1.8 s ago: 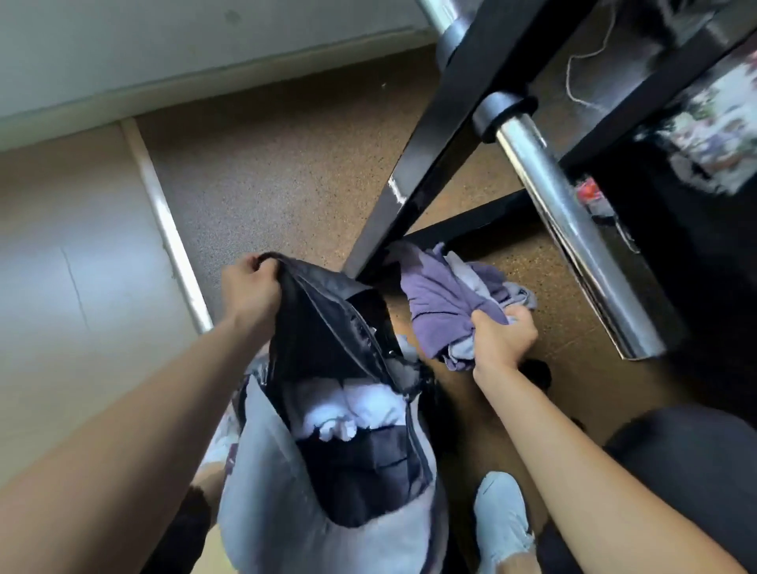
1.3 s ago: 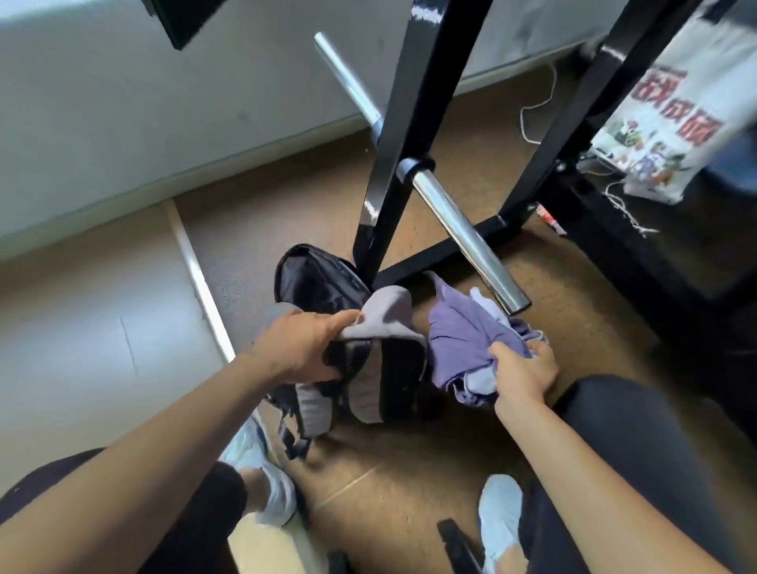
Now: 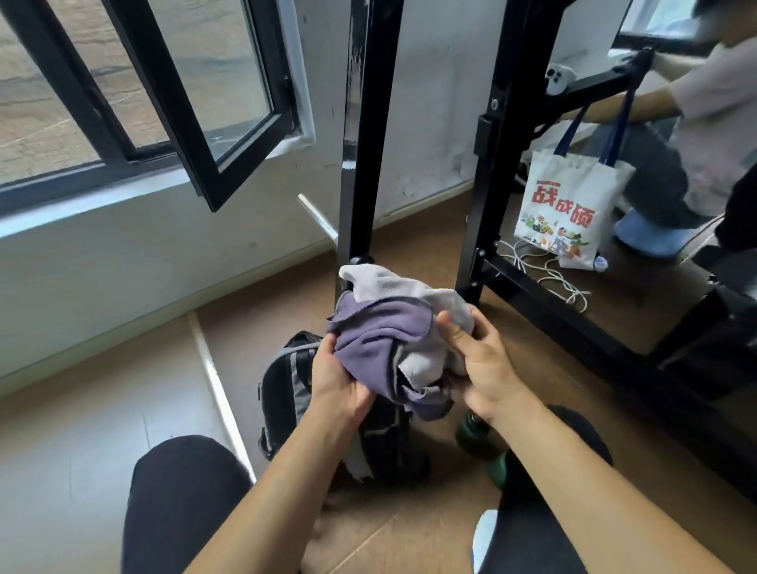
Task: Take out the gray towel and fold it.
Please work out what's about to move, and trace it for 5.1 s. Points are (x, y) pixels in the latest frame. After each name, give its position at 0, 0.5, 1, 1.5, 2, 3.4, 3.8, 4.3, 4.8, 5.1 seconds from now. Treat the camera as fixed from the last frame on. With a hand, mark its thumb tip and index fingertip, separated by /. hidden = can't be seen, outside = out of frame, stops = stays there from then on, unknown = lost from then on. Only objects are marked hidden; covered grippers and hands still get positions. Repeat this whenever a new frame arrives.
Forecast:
gray towel: (420, 320) (418, 278) (428, 245) (471, 237) (499, 274) (369, 458) (367, 446) (346, 454) (331, 434) (320, 439)
purple towel: (378, 343) (384, 310) (384, 313) (394, 317) (399, 317) (392, 322) stops
left hand: (342, 327)/(379, 318) (394, 321)/(347, 305) (344, 337)/(342, 344) (432, 333)/(415, 284) (424, 325)/(418, 297) (301, 440)/(307, 469) (253, 429)/(273, 438) (231, 411)/(238, 438) (232, 411)/(235, 423) (195, 410)/(201, 423)
right hand: (433, 319)/(433, 307) (417, 283)/(419, 279) (421, 258)/(434, 256) (466, 227)/(470, 230) (507, 229)/(501, 238) (418, 427)/(411, 444) (464, 385)/(428, 388) (416, 404)/(407, 399) (411, 408)/(409, 414) (392, 394)/(404, 383)

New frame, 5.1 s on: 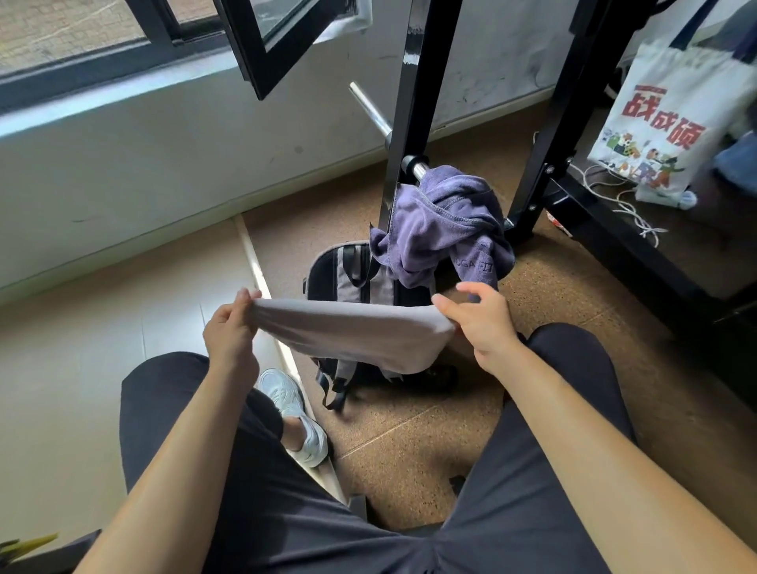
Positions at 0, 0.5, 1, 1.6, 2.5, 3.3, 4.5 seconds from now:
gray towel: (361, 331) (341, 341) (365, 333) (392, 351) (400, 369) (387, 381) (400, 335)
left hand: (245, 291)/(251, 304) (237, 296)/(245, 311) (266, 300)/(267, 305) (385, 356)/(381, 362) (366, 380)/(373, 351) (355, 335)/(365, 326) (376, 362)/(375, 344)
right hand: (437, 298)/(449, 290) (427, 322)/(435, 330) (452, 284)/(444, 306) (411, 339)/(415, 370) (436, 347)/(411, 339) (402, 376)/(397, 367) (422, 350)/(426, 327)

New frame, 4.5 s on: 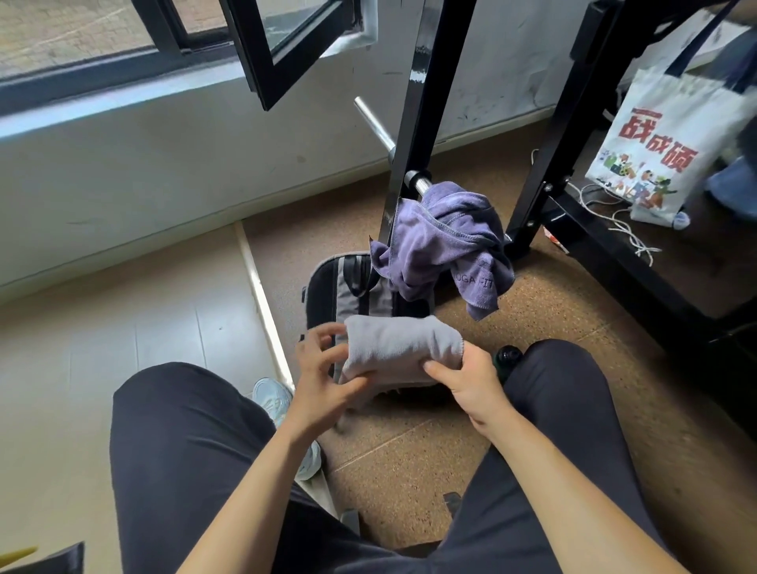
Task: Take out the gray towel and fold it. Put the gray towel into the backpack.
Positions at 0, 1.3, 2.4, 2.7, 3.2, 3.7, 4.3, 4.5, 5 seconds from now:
gray and black backpack: (361, 302) (361, 302) (361, 302) (361, 302) (364, 305) (360, 314) (337, 362) (336, 348) (339, 329)
gray towel: (400, 349) (391, 370) (381, 379) (404, 364) (424, 355) (438, 330) (346, 325) (337, 341) (358, 358)
left hand: (375, 375)/(375, 357) (361, 375)/(360, 344) (373, 371)/(371, 342) (373, 317)/(368, 290) (359, 293)/(353, 254) (345, 368)/(354, 355) (353, 422)/(360, 406) (348, 406)/(352, 404) (348, 399)/(353, 396)
right hand: (422, 365)/(426, 342) (421, 378)/(416, 355) (394, 395)/(396, 348) (402, 366)/(403, 348) (420, 356)/(425, 339) (431, 331)/(441, 320) (345, 338)/(353, 314) (349, 351)/(349, 336) (373, 361)/(368, 346)

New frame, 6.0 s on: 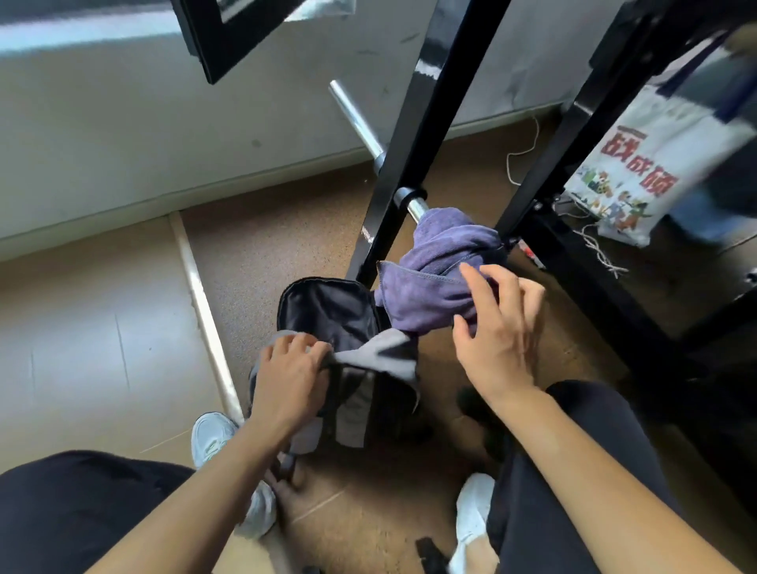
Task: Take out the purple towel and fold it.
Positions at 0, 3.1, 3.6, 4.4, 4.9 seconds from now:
purple towel: (438, 272) (370, 422) (346, 447) (407, 459) (394, 441)
left hand: (319, 377)/(324, 357) (323, 397)/(343, 391) (359, 402)/(361, 381) (361, 443)/(381, 463) (305, 409)/(337, 415)
right hand: (467, 318)/(468, 273) (482, 346)/(486, 324) (402, 494)/(375, 487) (484, 420)/(450, 434) (446, 441)/(438, 425)

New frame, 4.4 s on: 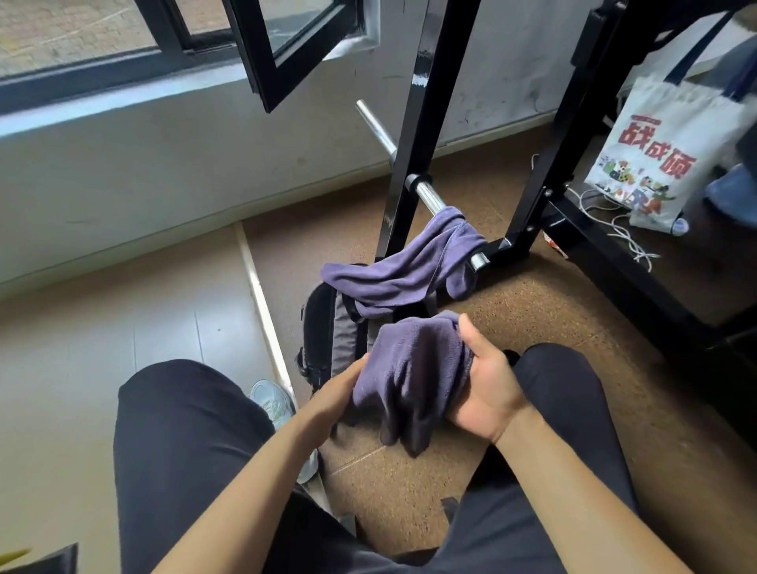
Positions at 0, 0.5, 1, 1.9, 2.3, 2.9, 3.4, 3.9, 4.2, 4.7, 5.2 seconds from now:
purple towel: (410, 373) (405, 369) (360, 359) (335, 336) (346, 333) (344, 319) (341, 317) (354, 327) (372, 326) (388, 336) (354, 361)
left hand: (375, 357)/(390, 374) (333, 326)/(357, 340) (274, 322)/(287, 319) (281, 284)/(299, 276) (249, 288)/(282, 308) (229, 287)/(237, 284) (225, 281)/(227, 288) (242, 295)/(241, 300) (260, 297)/(252, 309) (302, 317)/(299, 323) (382, 360)/(389, 368)
right hand: (456, 320)/(426, 321) (441, 359)/(437, 351) (473, 325)/(457, 334) (402, 322)/(388, 333) (429, 280)/(417, 290) (438, 263)/(433, 270) (423, 316)/(413, 277) (437, 267)/(447, 286) (459, 271)/(462, 292) (461, 295)/(468, 321) (380, 388)/(377, 361)

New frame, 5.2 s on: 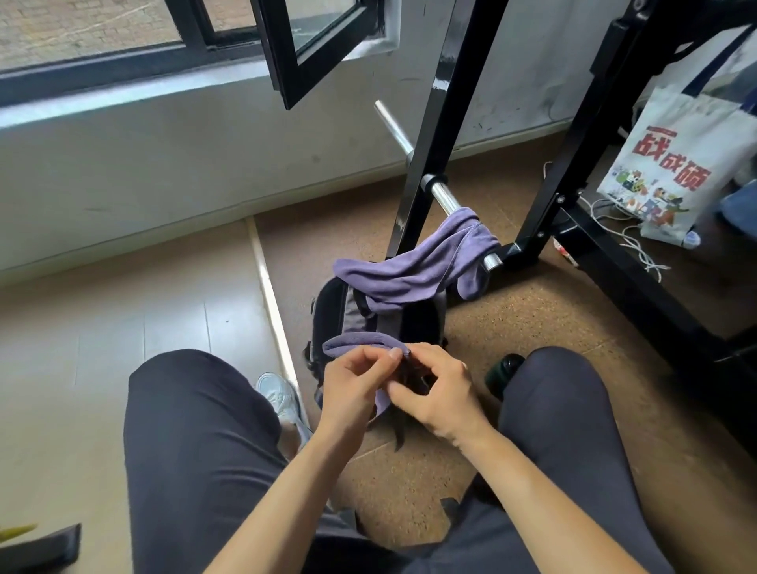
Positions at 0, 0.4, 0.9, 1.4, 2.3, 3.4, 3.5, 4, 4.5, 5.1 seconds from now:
purple towel: (367, 353) (404, 364) (420, 346) (409, 344) (409, 371) (414, 365) (413, 366) (419, 369) (405, 363) (398, 387)
left hand: (394, 353)/(400, 361) (355, 358)/(339, 328) (404, 340)/(411, 350) (394, 296)/(400, 326) (379, 327)/(376, 355) (396, 350)/(393, 349) (394, 358)/(395, 356) (406, 375)/(404, 361) (373, 379)/(384, 351) (374, 347)/(378, 355)
right hand: (391, 380)/(388, 354) (426, 344)/(419, 333) (461, 317)/(451, 301) (447, 331)/(425, 312) (445, 318)/(433, 325) (433, 333)/(429, 324) (432, 337)/(434, 331) (445, 327)/(429, 323) (431, 377)/(422, 344) (443, 401)/(421, 396)

